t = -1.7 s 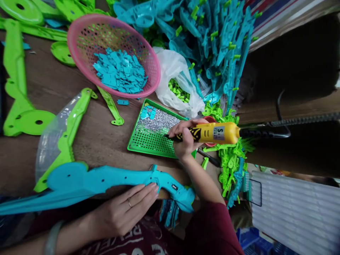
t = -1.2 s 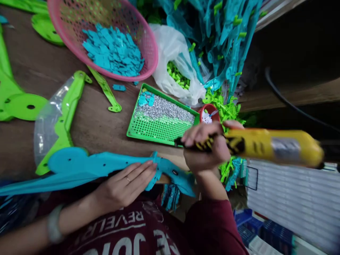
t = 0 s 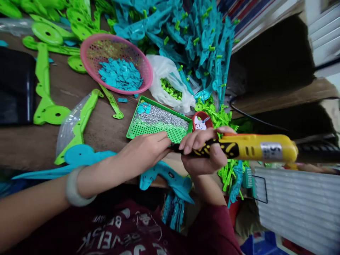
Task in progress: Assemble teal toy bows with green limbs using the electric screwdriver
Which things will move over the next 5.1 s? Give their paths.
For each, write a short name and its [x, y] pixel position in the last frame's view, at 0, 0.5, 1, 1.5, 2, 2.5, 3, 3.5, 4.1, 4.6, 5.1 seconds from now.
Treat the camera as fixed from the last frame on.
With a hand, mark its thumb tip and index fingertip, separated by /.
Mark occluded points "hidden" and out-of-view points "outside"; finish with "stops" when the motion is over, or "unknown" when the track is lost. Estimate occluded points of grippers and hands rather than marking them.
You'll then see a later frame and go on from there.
yellow electric screwdriver: [242, 147] [198, 117] [229, 150] [256, 216] [194, 219] [221, 163] [199, 118] [231, 147] [236, 142] [239, 139] [241, 142]
teal toy bow with green limbs: [109, 159] [117, 163] [111, 161] [114, 162] [108, 163] [112, 163] [115, 166] [111, 167] [110, 165] [119, 165] [119, 165]
left hand: [167, 146]/[160, 150] [154, 186]/[159, 171] [151, 184]/[154, 163] [157, 190]/[161, 194] [142, 179]/[154, 168] [150, 186]/[159, 171] [164, 178]/[166, 171] [158, 174]/[158, 163] [157, 174]/[158, 165] [160, 175]/[165, 156] [160, 112]/[148, 115]
right hand: [217, 145]/[222, 135] [182, 115]/[188, 111] [199, 146]/[206, 134] [231, 231]/[243, 192] [158, 209]/[173, 192] [189, 146]/[193, 134] [183, 116]/[188, 112] [199, 140]/[205, 135] unknown

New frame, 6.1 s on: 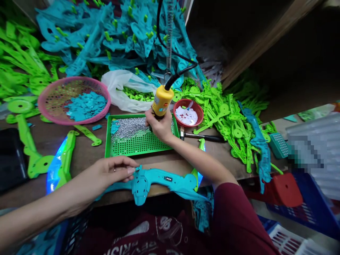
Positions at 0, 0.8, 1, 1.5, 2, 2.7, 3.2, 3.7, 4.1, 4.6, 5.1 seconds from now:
yellow electric screwdriver: [161, 103] [142, 101] [141, 100] [150, 99] [171, 103] [175, 146] [179, 191] [165, 104] [156, 104] [182, 148] [209, 191]
teal toy bow with green limbs: [127, 183] [116, 185] [113, 184] [118, 181] [123, 183] [118, 184] [118, 185] [120, 181] [118, 186] [120, 186] [122, 186]
left hand: [138, 167]/[140, 167] [170, 183]/[167, 185] [165, 183]/[164, 183] [163, 187]/[167, 177] [164, 193]/[170, 180] [168, 198]/[173, 187] [171, 197]/[175, 188] [183, 193]/[189, 184] [184, 195]/[188, 183] [181, 202]/[186, 189] [175, 205]/[181, 202]
right hand: [143, 111]/[152, 106] [132, 115]/[139, 105] [132, 114]/[139, 105] [134, 113]/[145, 108] [148, 112]/[157, 103] unknown

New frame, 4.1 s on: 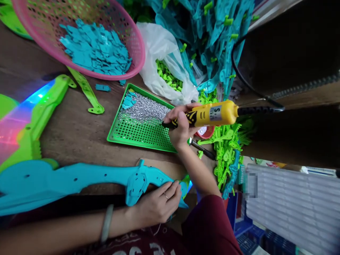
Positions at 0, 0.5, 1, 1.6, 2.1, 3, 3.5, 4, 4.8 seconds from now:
yellow electric screwdriver: [205, 115] [262, 220] [257, 249] [240, 146] [213, 121] outside [201, 148] [172, 108] hidden
teal toy bow with green limbs: [106, 175] [111, 178] [119, 181] [116, 177] [115, 177] [132, 190] [132, 188] [124, 200] [113, 241]
left hand: [176, 205]/[181, 193] [170, 210]/[177, 198] [164, 212]/[168, 208] [175, 209]/[174, 202] [176, 206]/[179, 199] [167, 208]/[175, 204] [168, 208]/[175, 204] [166, 210]/[165, 209] [152, 244]/[143, 246]
right hand: [180, 112]/[188, 105] [219, 192]/[225, 183] [195, 216]/[202, 198] [210, 145]/[214, 135] [191, 114]/[195, 107] [208, 220]/[215, 210] unknown

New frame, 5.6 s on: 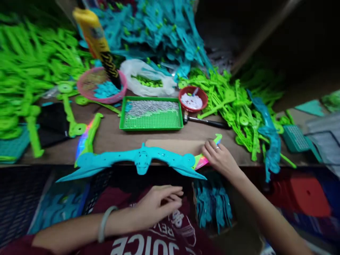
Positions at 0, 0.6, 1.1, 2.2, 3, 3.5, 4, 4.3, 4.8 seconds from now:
yellow electric screwdriver: [98, 46] [98, 46] [86, 6] [187, 83] [228, 161] [191, 84] [102, 36] stops
teal toy bow with green limbs: [135, 157] [140, 154] [140, 157] [136, 157] [138, 160] [134, 150] [120, 151] [115, 157] [118, 159]
left hand: [177, 199]/[182, 188] [197, 168]/[201, 166] [203, 170]/[209, 168] [191, 162]/[197, 153] [186, 163]/[192, 153] [157, 188]/[162, 189] [76, 163]/[93, 161] [80, 171]/[98, 165] [86, 170]/[101, 164]
right hand: [206, 152]/[200, 148] [92, 83]/[78, 54] [68, 32]/[76, 27] [170, 82]/[179, 78] [199, 165]/[206, 158] [164, 95]/[173, 84] [99, 129]/[106, 112] [52, 142]/[69, 147] [69, 167]/[81, 161]

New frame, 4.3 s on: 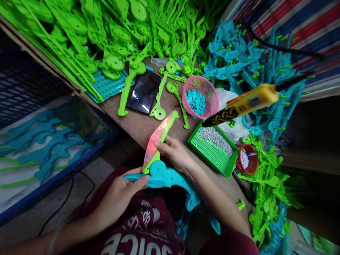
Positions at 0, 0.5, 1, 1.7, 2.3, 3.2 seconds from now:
yellow electric screwdriver: [244, 104] [244, 104] [244, 104] [244, 104] [266, 100] [244, 140]
teal toy bow with green limbs: [175, 178] [178, 184] [190, 192] [192, 189] stops
left hand: [149, 174]/[152, 167] [153, 176]/[156, 170] [163, 181]/[164, 175] [162, 176]/[161, 175] [162, 174]/[163, 177] [156, 179]/[157, 181]
right hand: [154, 138]/[150, 140] [155, 175]/[155, 166] [171, 186]/[169, 174] [201, 142]/[211, 132] [238, 108]/[238, 100] [228, 132]/[232, 131]

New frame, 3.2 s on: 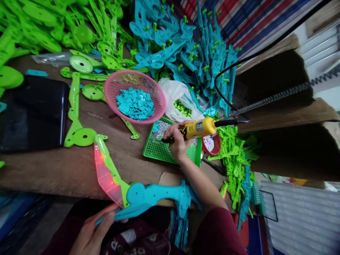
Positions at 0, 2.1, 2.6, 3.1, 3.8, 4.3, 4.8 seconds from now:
yellow electric screwdriver: [192, 130] [224, 157] [216, 150] [209, 145] [208, 145] [204, 157] [199, 175]
teal toy bow with green limbs: [165, 193] [162, 189] [152, 192] [161, 187] [160, 189] [136, 196] [153, 191]
right hand: [174, 127]/[181, 122] [194, 155]/[200, 146] unknown

